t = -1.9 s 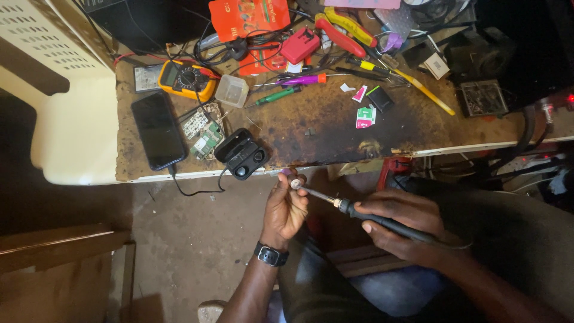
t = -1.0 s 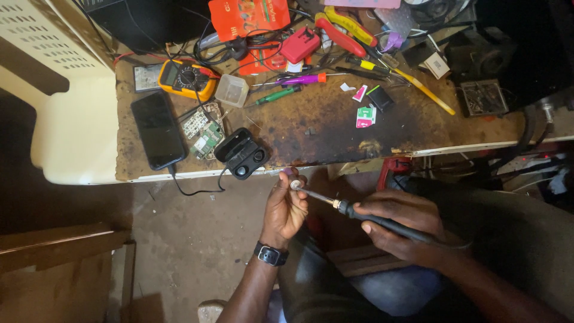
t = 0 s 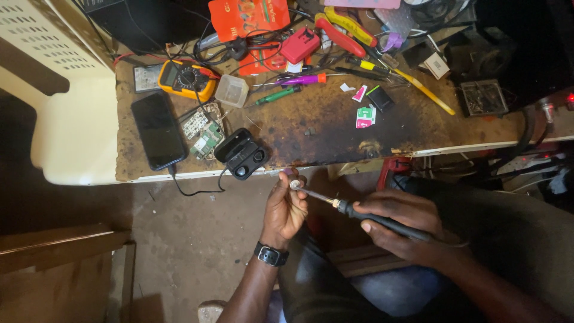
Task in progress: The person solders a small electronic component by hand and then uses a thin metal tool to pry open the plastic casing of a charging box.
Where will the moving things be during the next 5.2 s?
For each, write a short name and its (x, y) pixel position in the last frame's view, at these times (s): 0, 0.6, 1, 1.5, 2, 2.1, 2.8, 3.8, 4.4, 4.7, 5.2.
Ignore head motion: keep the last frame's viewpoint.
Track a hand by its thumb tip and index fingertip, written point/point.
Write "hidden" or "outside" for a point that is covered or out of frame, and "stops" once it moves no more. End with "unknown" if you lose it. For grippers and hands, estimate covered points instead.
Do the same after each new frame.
black-handled soldering iron: (377, 218) (376, 217) (377, 217) (376, 217) (377, 217) (377, 217) (376, 216) (377, 217) (392, 201) (389, 197) (362, 192)
small purple and silver cylinder: (293, 180) (293, 181) (293, 181) (293, 180) (294, 180) (294, 180) (293, 180) (294, 180) (295, 181) (296, 184) (278, 229)
left hand: (283, 175)/(292, 177) (282, 175)/(292, 177) (283, 176)/(292, 179) (282, 176)/(292, 177) (282, 176)/(292, 178) (282, 176)/(292, 178) (282, 175)/(292, 176) (283, 176)/(292, 177) (284, 176)/(292, 176) (292, 181)/(295, 181) (280, 236)/(272, 225)
right hand: (363, 223)/(355, 207) (364, 223)/(354, 207) (363, 222)/(355, 207) (364, 223)/(355, 206) (365, 222)/(357, 207) (364, 222)/(356, 207) (363, 221)/(355, 206) (365, 223)/(356, 208) (387, 206)/(377, 191) (404, 205)/(390, 188) (390, 195)/(363, 175)

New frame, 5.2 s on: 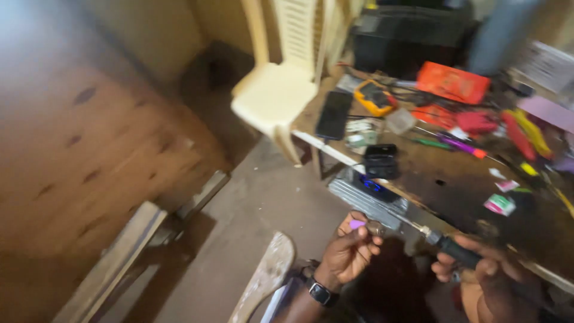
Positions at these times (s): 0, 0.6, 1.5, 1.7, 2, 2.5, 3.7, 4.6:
black-handled soldering iron: (456, 250) (394, 220) (396, 228) (391, 246) (391, 258) (392, 266) (400, 298) (404, 297)
small purple and silver cylinder: (367, 226) (325, 251) (317, 249) (307, 247) (302, 249) (308, 253) stops
left hand: (365, 231)/(363, 221) (322, 252)/(323, 244) (322, 257)/(320, 239) (310, 253)/(309, 237) (303, 254)/(303, 240) (309, 257)/(309, 244) stops
right hand: (484, 265)/(463, 241) (401, 236)/(396, 209) (401, 219)/(388, 238) (403, 268)/(393, 239) (403, 284)/(399, 255) (403, 289)/(400, 260) (400, 308)/(400, 291) (403, 306)/(402, 288)

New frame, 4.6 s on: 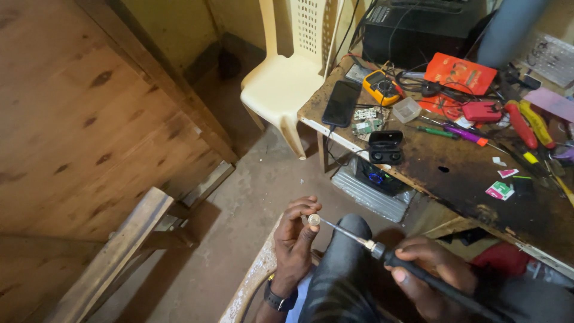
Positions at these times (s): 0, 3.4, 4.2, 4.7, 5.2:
small purple and silver cylinder: (313, 220) (228, 241) (227, 303) (226, 273) (270, 248)
left hand: (314, 223)/(315, 212) (227, 257)/(223, 235) (229, 315)/(225, 296) (212, 291)/(216, 276) (259, 263)/(257, 254)
right hand: (400, 271)/(399, 256) outside (224, 312)/(227, 292) (232, 275)/(241, 265) (279, 248)/(275, 232)

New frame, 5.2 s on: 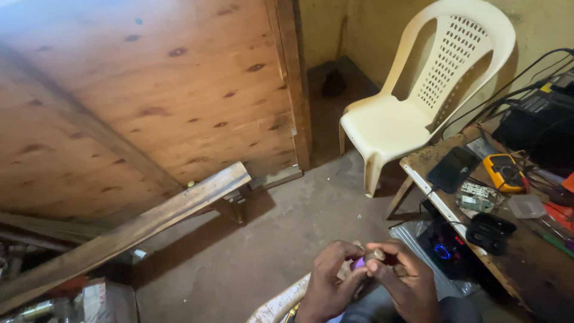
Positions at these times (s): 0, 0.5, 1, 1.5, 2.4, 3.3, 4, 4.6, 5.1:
small purple and silver cylinder: (370, 258) (436, 295) (444, 292) (434, 265) (441, 274) (446, 259) (422, 262) (433, 279) (434, 274)
left hand: (368, 265)/(363, 258) (442, 309)/(430, 292) (445, 311)/(434, 295) (430, 278)/(421, 269) (445, 288)/(429, 285) (434, 267)/(435, 269) (428, 265)/(428, 256) (422, 269)/(418, 259) (437, 282)/(436, 261)
right hand: (372, 263)/(370, 249) (435, 297)/(428, 281) (438, 293)/(441, 270) (424, 266)/(422, 261) (435, 272)/(424, 267) (439, 266)/(426, 260) (428, 277)/(419, 256) (459, 280)/(426, 272) (447, 294)/(439, 272)

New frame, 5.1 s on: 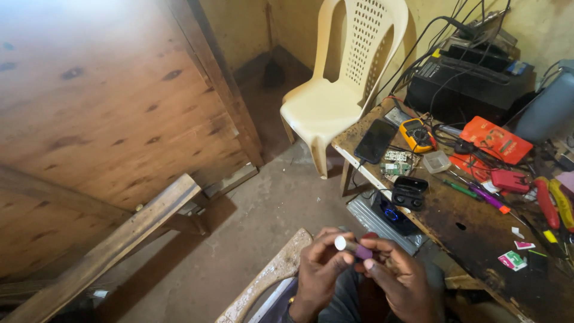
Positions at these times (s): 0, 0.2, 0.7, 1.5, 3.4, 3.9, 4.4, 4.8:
small purple and silver cylinder: (353, 248) (356, 253) (349, 251) (343, 252) hidden hidden outside (388, 284)
left hand: (351, 255)/(351, 236) (353, 262)/(356, 242) (342, 248)/(346, 238) (336, 245)/(345, 235) unknown
right hand: (368, 262)/(362, 243) (369, 260)/(362, 242) (368, 279)/(361, 254) (397, 313)/(390, 306) outside (424, 309)/outside outside/(400, 306) (384, 306)/(385, 252)

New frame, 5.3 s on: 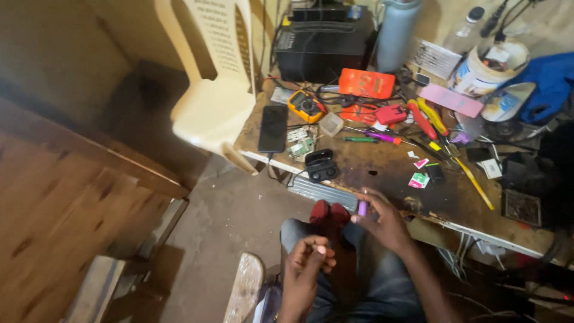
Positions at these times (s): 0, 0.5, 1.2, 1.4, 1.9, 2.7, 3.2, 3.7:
small purple and silver cylinder: (362, 205) (354, 166) (354, 159) stops
black earbud charging case: (320, 166) (323, 165) (325, 161) (331, 175) (333, 244) (345, 256) (333, 244) (267, 248)
left hand: (322, 248)/(325, 241) (312, 184)/(307, 181) (322, 180)/(323, 172) (330, 196)/(330, 182) (321, 245)/(330, 226) (341, 275)/(325, 237) (332, 256)/(311, 225) (264, 250)/(264, 233)
right hand: (354, 218)/(356, 196) (351, 175)/(347, 160) (336, 166)/(332, 162) (344, 183)/(339, 175) (345, 244)/(346, 231) (345, 248)/(323, 240) (333, 239)/(326, 236) (330, 171)/(324, 162)

